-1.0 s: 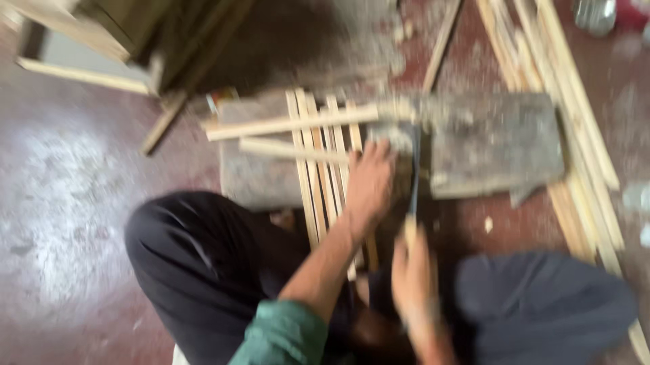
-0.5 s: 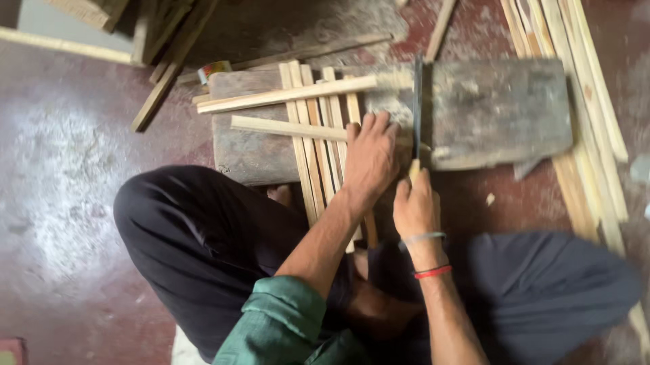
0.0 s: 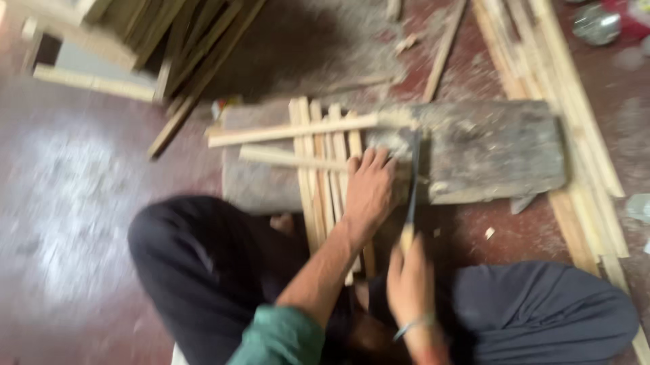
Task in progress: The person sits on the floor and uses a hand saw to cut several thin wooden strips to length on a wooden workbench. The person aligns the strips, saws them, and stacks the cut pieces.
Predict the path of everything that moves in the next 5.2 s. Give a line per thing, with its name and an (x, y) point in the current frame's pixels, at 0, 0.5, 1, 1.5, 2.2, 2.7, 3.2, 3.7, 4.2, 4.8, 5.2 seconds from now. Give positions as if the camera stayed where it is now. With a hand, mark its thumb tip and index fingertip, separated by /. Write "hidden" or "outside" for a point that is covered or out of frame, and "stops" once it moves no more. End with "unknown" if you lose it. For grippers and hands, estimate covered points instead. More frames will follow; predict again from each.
hand saw with wooden handle: (412, 195) (415, 195) (415, 147) (413, 208) (413, 176) (404, 190) (408, 193) (405, 185) (396, 179) (399, 169) (396, 175)
thin pale wooden strip: (323, 164) (325, 162) (323, 152) (324, 166) (321, 161) (321, 183) (340, 206) (326, 183) (313, 181) (314, 173) (310, 183)
thicker pale wooden strip: (292, 130) (292, 130) (292, 130) (292, 130) (292, 130) (292, 130) (292, 130) (309, 140) (293, 130) (287, 119) (287, 119)
left hand: (396, 181)/(393, 156) (394, 183)/(399, 161) (393, 193)/(395, 174) (390, 175)/(394, 157) (390, 186)/(389, 164) (390, 193)/(389, 173) (393, 194)/(380, 175) (346, 173)/(337, 152) (349, 151)/(333, 125) (374, 162)/(356, 131) (362, 184)/(362, 166)
right hand: (398, 237)/(408, 218) (400, 235)/(411, 219) (399, 219)/(405, 213) (397, 239)/(410, 218) (397, 229)/(410, 209) (395, 234)/(405, 229) (405, 236)/(412, 234) (415, 228)/(406, 227) (402, 225)/(405, 225) (403, 208)/(398, 212) (406, 214)/(399, 219)

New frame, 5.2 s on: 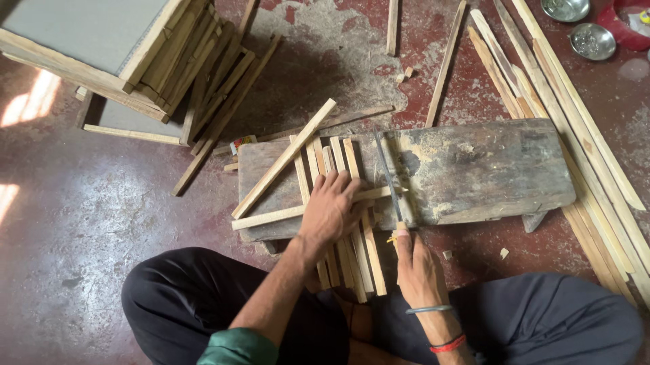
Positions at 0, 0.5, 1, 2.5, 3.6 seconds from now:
hand saw with wooden handle: (393, 196) (393, 194) (389, 190) (397, 189) (407, 177)
thin pale wooden strip: (313, 208) (313, 200) (309, 200) (317, 195) (318, 188)
left hand: (363, 206)/(361, 189) (372, 201)/(361, 189) (377, 200)/(362, 189) (380, 205)/(365, 172) (387, 203)/(372, 174)
right hand: (404, 234)/(401, 238) (396, 239)/(395, 238) (395, 226)/(395, 231) (392, 211)/(396, 216) (415, 227)/(415, 234)

